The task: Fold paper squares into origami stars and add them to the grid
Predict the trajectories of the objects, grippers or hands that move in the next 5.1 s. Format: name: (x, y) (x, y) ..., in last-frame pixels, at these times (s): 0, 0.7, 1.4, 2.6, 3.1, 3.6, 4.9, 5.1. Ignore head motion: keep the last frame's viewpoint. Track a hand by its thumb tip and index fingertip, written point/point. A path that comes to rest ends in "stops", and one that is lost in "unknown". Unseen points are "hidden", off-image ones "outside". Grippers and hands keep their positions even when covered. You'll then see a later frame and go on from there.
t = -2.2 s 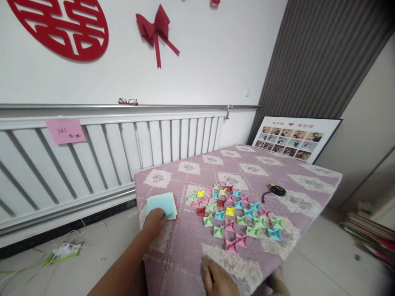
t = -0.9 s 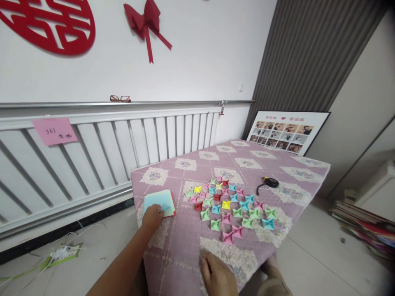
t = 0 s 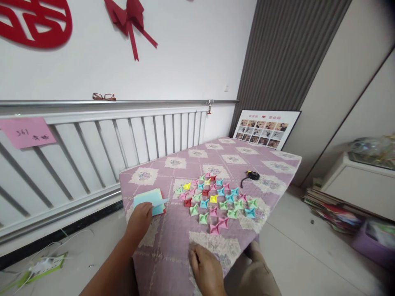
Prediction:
red paper square: hidden hidden hidden (163, 206) (162, 208) (165, 198) (167, 201) (170, 204)
left hand: (150, 211)/(154, 209) (141, 203)/(147, 196) (149, 217)/(154, 212) (148, 215)/(152, 209) stops
right hand: (194, 250)/(193, 257) (192, 251)/(192, 256) (190, 248)/(189, 254) (162, 207)/(165, 205) (162, 208)/(165, 206) (163, 207)/(166, 205) (170, 203)/(169, 205) (177, 205)/(176, 209)

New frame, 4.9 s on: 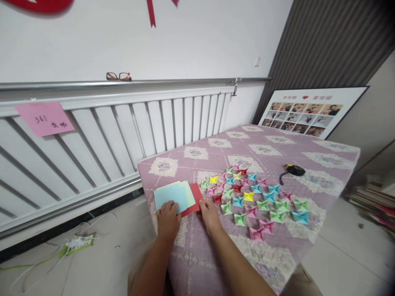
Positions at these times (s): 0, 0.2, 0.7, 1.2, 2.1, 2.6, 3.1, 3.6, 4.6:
red paper square: (194, 198) (199, 202) (217, 260) (214, 269) (215, 281) (213, 276) (213, 274) stops
left hand: (177, 212)/(178, 205) (176, 212)/(178, 205) (177, 219)/(181, 207) outside/(205, 276) outside (193, 284)/(191, 291) (194, 277)/(190, 286) (193, 275)/(189, 282) (193, 274)/(189, 282)
right hand: (198, 200)/(197, 202) (209, 204)/(206, 208) (237, 265)/(236, 250) (236, 275)/(230, 265) outside (235, 277)/(236, 281) (232, 271)/(232, 263) (230, 266)/(231, 263) (230, 267)/(230, 262)

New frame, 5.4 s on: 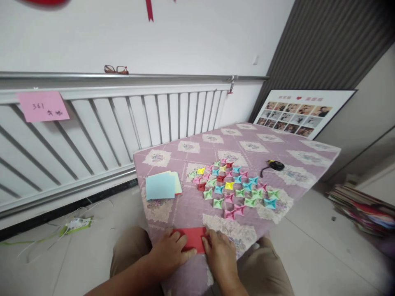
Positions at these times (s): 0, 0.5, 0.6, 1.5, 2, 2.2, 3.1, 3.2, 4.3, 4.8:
red paper square: (191, 239) (195, 238) (194, 238) (189, 241) (188, 241) (193, 239) (203, 261) (209, 272) outside outside
left hand: (187, 255)/(196, 249) (187, 260)/(188, 253) (185, 261)/(187, 254) (158, 263)/(172, 256) (162, 253)/(172, 250) (182, 243)/(184, 227) (196, 263)/(196, 262) (204, 275)/(204, 272) (209, 274)/(204, 285) (212, 277)/(208, 285)
right hand: (208, 237)/(206, 233) (188, 265)/(183, 248) (187, 265)/(184, 248) (206, 261)/(202, 246) (200, 261)/(195, 249) (200, 261)/(193, 250) (221, 251)/(218, 241) (218, 254)/(212, 250) (221, 270)/(221, 277) (221, 270)/(223, 286)

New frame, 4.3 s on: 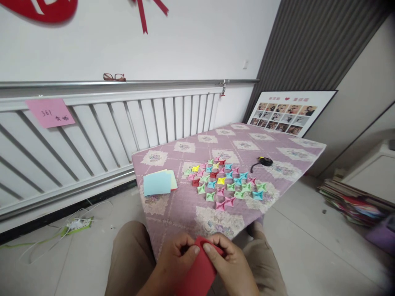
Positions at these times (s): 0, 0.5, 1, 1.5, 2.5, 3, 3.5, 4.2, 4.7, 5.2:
red paper square: (199, 267) (200, 268) (200, 269) (198, 273) (197, 262) (195, 260) (196, 260) (193, 258) (194, 260) (191, 256)
left hand: (197, 247)/(192, 256) (199, 249)/(196, 257) (197, 249)/(194, 258) (199, 250)/(194, 260) (191, 239)/(189, 252) (187, 237)/(187, 249) (188, 238)/(186, 252) (184, 235)/(183, 246) (185, 236)/(185, 250) (183, 234)/(183, 246)
right hand: (205, 242)/(206, 249) (205, 243)/(208, 256) (206, 243)/(209, 258) (202, 240)/(204, 254) (212, 236)/(211, 250) (202, 240)/(200, 252) (208, 236)/(206, 250) (204, 243)/(203, 259) (204, 237)/(204, 253) (199, 244)/(201, 258)

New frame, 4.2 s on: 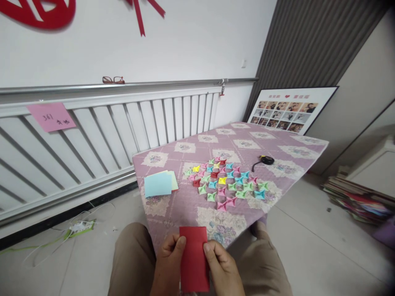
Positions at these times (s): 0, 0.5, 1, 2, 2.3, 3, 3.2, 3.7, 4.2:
red paper square: (194, 259) (195, 261) (192, 258) (187, 256) (183, 250) (183, 247) (187, 253) (204, 229) (201, 225)
left hand: (184, 236)/(184, 248) (186, 238)/(186, 251) (183, 235)/(184, 247) (179, 231)/(178, 242) (174, 229)/(174, 238) (176, 224)/(174, 234) (182, 225)/(179, 236) (183, 234)/(185, 229) (195, 236)/(194, 241)
right hand: (204, 244)/(204, 260) (205, 238)/(205, 254) (199, 245)/(202, 259) (195, 256)/(201, 271) (193, 264)/(201, 280) (195, 267)/(203, 284) (195, 247)/(197, 254) (212, 228)/(213, 238) (200, 235)/(200, 239)

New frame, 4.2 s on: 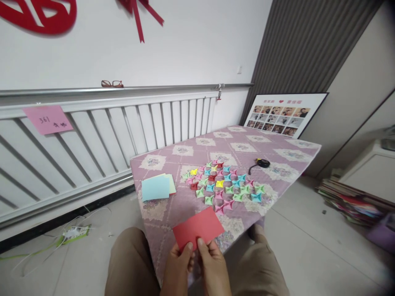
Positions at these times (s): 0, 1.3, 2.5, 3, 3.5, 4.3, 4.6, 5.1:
red paper square: (198, 229) (198, 230) (182, 230) (191, 239) (190, 241) (191, 234) stops
left hand: (192, 240)/(191, 245) (192, 239)/(191, 248) (181, 240)/(181, 242) (178, 270)/(178, 268) (178, 251)/(185, 249) (181, 238)/(180, 246) stops
right hand: (198, 239)/(198, 243) (199, 241)/(202, 251) (191, 247)/(185, 236) (206, 250)/(194, 242) (203, 251)/(195, 245) (198, 238)/(199, 241) stops

